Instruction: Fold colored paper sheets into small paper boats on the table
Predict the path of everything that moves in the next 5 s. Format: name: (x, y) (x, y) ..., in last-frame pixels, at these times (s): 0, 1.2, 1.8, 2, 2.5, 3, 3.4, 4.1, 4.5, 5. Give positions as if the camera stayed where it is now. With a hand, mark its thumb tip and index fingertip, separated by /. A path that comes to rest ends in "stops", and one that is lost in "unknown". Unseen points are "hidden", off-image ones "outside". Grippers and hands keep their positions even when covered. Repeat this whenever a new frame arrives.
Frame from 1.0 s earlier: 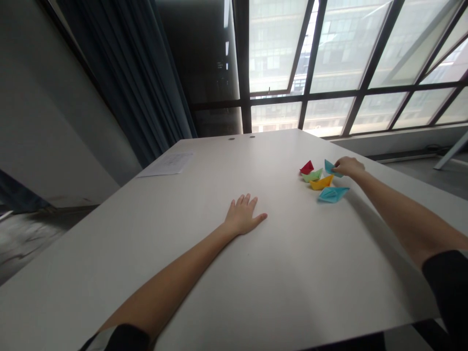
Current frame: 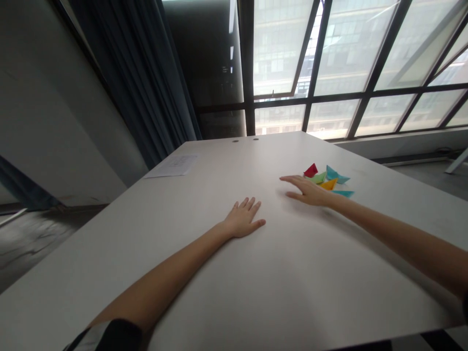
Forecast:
right hand: (288, 193)/(281, 178) (283, 224)/(271, 206) stops

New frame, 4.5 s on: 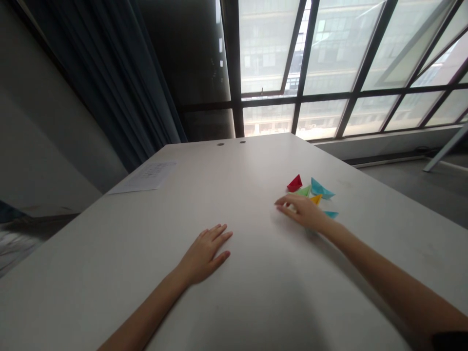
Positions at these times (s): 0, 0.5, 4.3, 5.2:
light blue origami paper: (320, 189) (319, 188) (244, 275) (229, 235)
right hand: (281, 209)/(278, 207) (318, 189)/(322, 188) unknown

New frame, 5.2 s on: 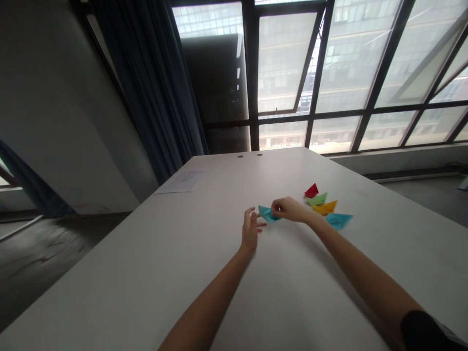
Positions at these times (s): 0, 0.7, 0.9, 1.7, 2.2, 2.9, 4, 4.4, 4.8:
light blue origami paper: (268, 214) (260, 211) (255, 206) (259, 213) (261, 217) (270, 225) (265, 219) (266, 212) (263, 213)
left hand: (254, 212)/(255, 209) (254, 211)/(254, 212) (250, 208)/(248, 210) (254, 210)/(252, 212) (252, 210)/(249, 211) (267, 215)/(263, 212) (262, 217)/(260, 212) (267, 220)/(263, 213) (261, 211)/(260, 215)
right hand: (275, 214)/(274, 214) (268, 207)/(265, 208) (267, 206)/(265, 206) (268, 219)/(263, 211) (272, 221)/(269, 222) (271, 215)/(268, 209) (268, 212)/(267, 212) (273, 201)/(274, 205) (265, 212)/(267, 209)

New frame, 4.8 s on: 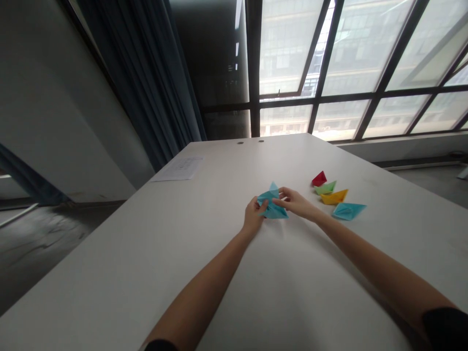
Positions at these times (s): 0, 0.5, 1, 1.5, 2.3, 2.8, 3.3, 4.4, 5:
light blue origami paper: (272, 203) (268, 200) (271, 204) (275, 203) (268, 196) (265, 192) (273, 195) (281, 197) (272, 206)
left hand: (269, 200)/(266, 204) (259, 194)/(259, 202) (268, 198)/(265, 203) (268, 198)/(266, 203) (259, 194)/(256, 195) (260, 194)/(255, 194) (259, 194)/(256, 193) (257, 197)/(257, 198) (235, 188)/(233, 184)
right hand: (273, 201)/(274, 198) (282, 205)/(275, 201) (272, 205)/(270, 201) (274, 200)/(278, 203) (282, 192)/(285, 183) (276, 198)/(280, 202) (287, 197)/(288, 197) (289, 182)/(289, 186) (286, 195)/(287, 198)

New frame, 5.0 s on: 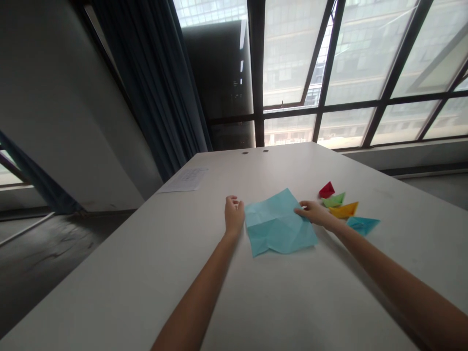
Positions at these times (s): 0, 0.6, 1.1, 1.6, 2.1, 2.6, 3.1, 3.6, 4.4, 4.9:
yellow origami paper: (344, 211) (344, 211) (344, 211) (318, 206) (292, 201) (279, 210) (281, 217) (272, 215) (282, 231) (278, 222)
left hand: (241, 202)/(239, 199) (285, 238)/(268, 216) (284, 234)/(278, 219) unknown
right hand: (294, 210)/(295, 212) (295, 222)/(291, 210) (289, 245)/(281, 218) (333, 211)/(333, 210) (300, 205)/(297, 202) (284, 215)/(283, 211) (286, 213)/(287, 218) (288, 211)/(291, 213) (289, 210)/(290, 210) (285, 229)/(284, 222)

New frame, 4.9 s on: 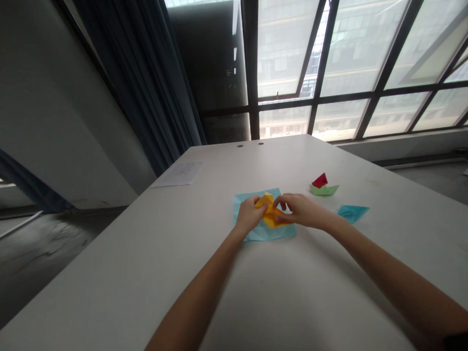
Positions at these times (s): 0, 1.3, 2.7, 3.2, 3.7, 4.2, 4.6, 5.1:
yellow origami paper: (270, 212) (258, 197) (280, 215) (272, 197) (269, 200) (266, 193) (282, 216) (287, 201)
left hand: (266, 204)/(265, 208) (244, 194)/(245, 193) (272, 200)/(271, 200) (263, 198)/(260, 193) (259, 196)/(255, 192) (250, 193)/(247, 188) (265, 201)/(263, 197) (275, 210)/(272, 207)
right hand: (277, 218)/(276, 211) (276, 205)/(276, 205) (279, 204)/(278, 206) (285, 189)/(286, 190) (283, 198)/(278, 195) (291, 191)/(292, 194) (284, 195)/(284, 193) (294, 182)/(290, 183)

